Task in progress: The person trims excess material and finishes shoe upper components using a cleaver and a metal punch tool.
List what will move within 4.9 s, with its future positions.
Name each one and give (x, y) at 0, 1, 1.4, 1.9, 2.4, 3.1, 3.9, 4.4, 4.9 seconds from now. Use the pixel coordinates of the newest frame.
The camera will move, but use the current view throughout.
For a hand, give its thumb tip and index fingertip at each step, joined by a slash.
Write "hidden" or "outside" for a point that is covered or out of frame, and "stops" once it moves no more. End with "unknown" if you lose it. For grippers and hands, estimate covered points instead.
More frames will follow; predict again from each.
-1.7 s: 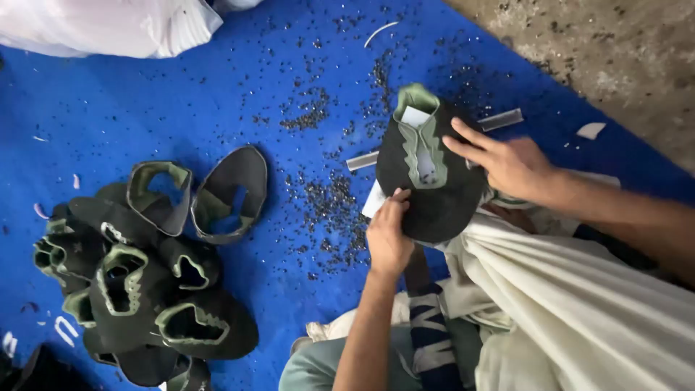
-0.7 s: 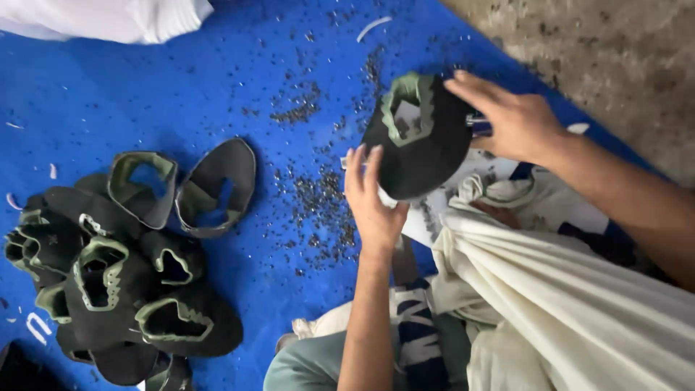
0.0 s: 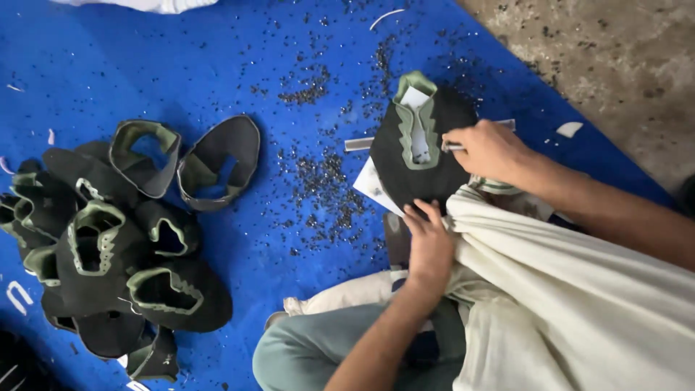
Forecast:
cleaver with cloth-wrapped handle: (400, 261) (361, 254) (408, 216) (375, 297) (363, 284) (411, 191) (375, 236) (363, 317) (352, 313)
metal punch tool: (453, 147) (427, 143) (437, 137) (428, 138) (429, 110) (430, 103) (431, 96) (402, 140) (406, 126)
left hand: (433, 228)/(431, 195) (422, 295)/(330, 226) (429, 244)/(407, 234) (418, 256)/(385, 251) (414, 236)/(380, 236) (428, 217)/(404, 207) (410, 246)/(386, 242) (396, 282)/(368, 287) (396, 257)/(359, 254)
right hand: (458, 151)/(445, 140) (428, 151)/(424, 151) (431, 138)/(424, 143) (425, 144)/(422, 143) (421, 114)/(416, 118) (426, 116)/(418, 107) (423, 96)/(416, 97) (400, 148)/(396, 150) (396, 129)/(394, 135)

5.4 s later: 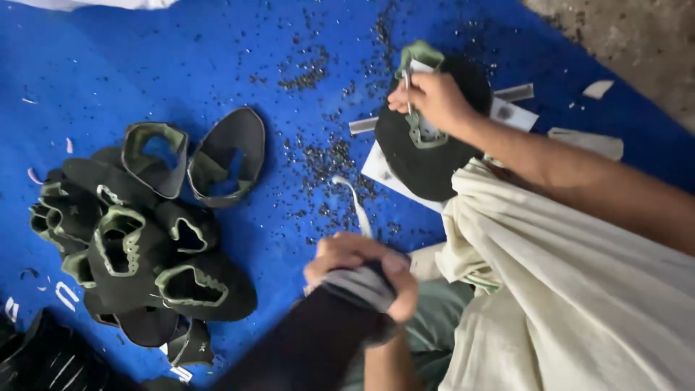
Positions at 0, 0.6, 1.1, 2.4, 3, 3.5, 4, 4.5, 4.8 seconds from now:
black shoe upper with green trim: (431, 123) (431, 123) (431, 123) (431, 123) (431, 123) (431, 123) (434, 99) (317, 145) (232, 178)
cleaver with cloth-wrapped handle: (342, 304) (370, 246) (308, 310) (390, 234) (404, 201) (407, 263) (417, 247) stops
metal punch tool: (408, 91) (403, 88) (408, 64) (435, 67) (426, 91) (474, 65) (483, 66) (665, 52) outside
left hand: (394, 246)/(356, 252) (403, 209)/(384, 209) (383, 243)/(341, 236) (427, 212)/(393, 214) (427, 188)/(405, 186) (422, 285)/(390, 278) (410, 96)/(378, 77) (303, 233)/(312, 225) (401, 196)/(412, 194)
right hand: (398, 92)/(396, 97) (404, 96)/(392, 93) (399, 64)/(398, 70) (425, 81)/(417, 79) (424, 97)/(414, 83) (478, 49)/(471, 61) (477, 80)/(477, 82) outside outside

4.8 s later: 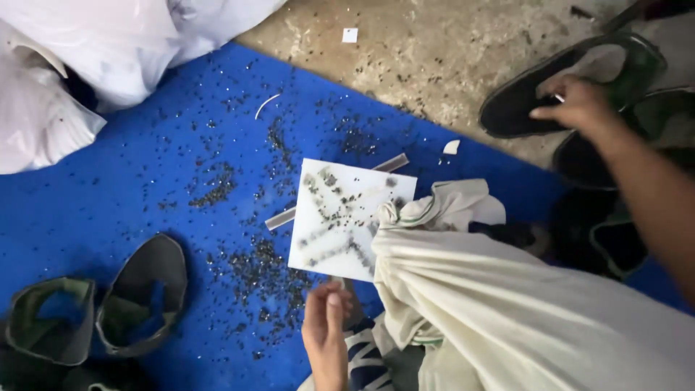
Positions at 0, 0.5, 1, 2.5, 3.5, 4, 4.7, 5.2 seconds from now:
black shoe upper with green trim: (135, 347) outside stops
black shoe upper with green trim: (570, 85) (460, 125) (324, 267) (331, 212) stops
cleaver with cloth-wrapped handle: (361, 339) (361, 339) (361, 339) (351, 327) (342, 285) outside (321, 321) (309, 361)
metal punch tool: (558, 98) (490, 138) (383, 200) (331, 193) (331, 189) (331, 188) (329, 191) (317, 165)
left hand: (327, 294)/(337, 287) (386, 292)/(347, 261) (309, 293)/(301, 267) (385, 341)/(340, 310) (372, 304)/(348, 297) (332, 374)/outside (357, 287)/(325, 287) (346, 302)/(328, 311)
right hand: (535, 112)/(551, 86) (436, 129)/(453, 93) (369, 229)/(367, 183) (331, 202)/(325, 203) (347, 216)/(329, 212) (329, 192)/(327, 196) (330, 192)/(319, 194) (315, 170)/(315, 176)

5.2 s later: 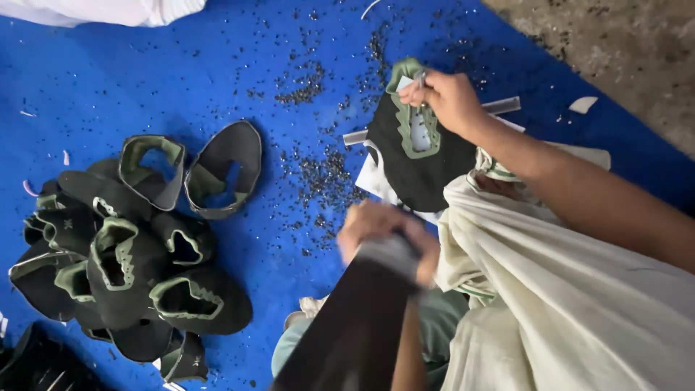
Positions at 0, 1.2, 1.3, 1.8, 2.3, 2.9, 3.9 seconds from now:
cleaver with cloth-wrapped handle: (375, 266) (346, 256) (316, 334) (355, 235) (379, 217) (363, 218) (387, 195)
metal punch tool: (419, 83) (393, 127) (395, 123) (403, 110) (404, 114) (402, 87) (413, 74)
left hand: (417, 228)/(399, 230) (402, 265)/(363, 261) (396, 317)/(325, 294) (403, 241)/(379, 238) (414, 231)/(394, 224) (398, 225)/(376, 225) (411, 224)/(384, 208)
right hand: (415, 88)/(412, 94) (389, 131)/(385, 132) (392, 139)/(388, 141) (392, 118)/(388, 124) (397, 122)/(394, 122) (395, 90)/(391, 95) (404, 87)/(398, 80)

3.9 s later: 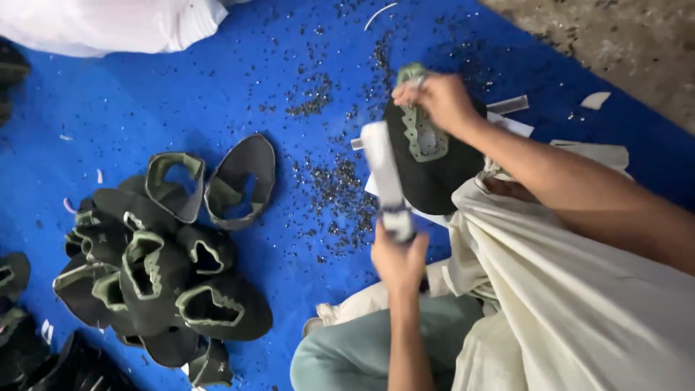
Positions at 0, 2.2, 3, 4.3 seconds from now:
black shoe upper with green trim: hidden hidden (382, 46) (421, 140)
cleaver with cloth-wrapped handle: (392, 204) (413, 262) (413, 262) (418, 270)
metal punch tool: (418, 85) hidden hidden (429, 125)
left hand: (422, 231)/(395, 215) (421, 226)/(392, 197) (352, 82)/(352, 63) (438, 297)/(402, 260)

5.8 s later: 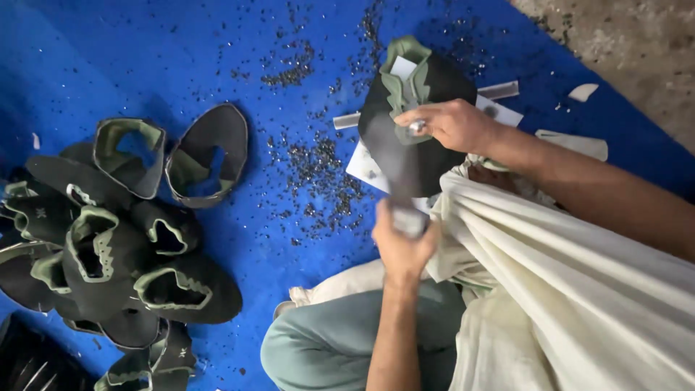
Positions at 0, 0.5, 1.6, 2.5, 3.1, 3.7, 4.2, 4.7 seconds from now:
cleaver with cloth-wrapped handle: (404, 206) (330, 319) (342, 233) (307, 377) (306, 322) (315, 322) (298, 293) (330, 217)
metal punch tool: (417, 127) (418, 70) (424, 40) (391, 107) (394, 95) (392, 78) (394, 61) (394, 41)
left hand: (425, 226)/(400, 220) (400, 247)/(353, 246) (403, 218)/(364, 213) (385, 306)/(328, 296) (378, 249)/(338, 251) (378, 244)/(338, 246) (375, 225)/(334, 230) (382, 216)/(351, 219)
right hand: (415, 120)/(403, 115) (412, 79)/(407, 84) (417, 34)/(414, 45) (385, 116)/(381, 119) (387, 94)/(381, 99) (383, 81)/(379, 87) (386, 57)/(382, 66) (387, 37)/(384, 49)

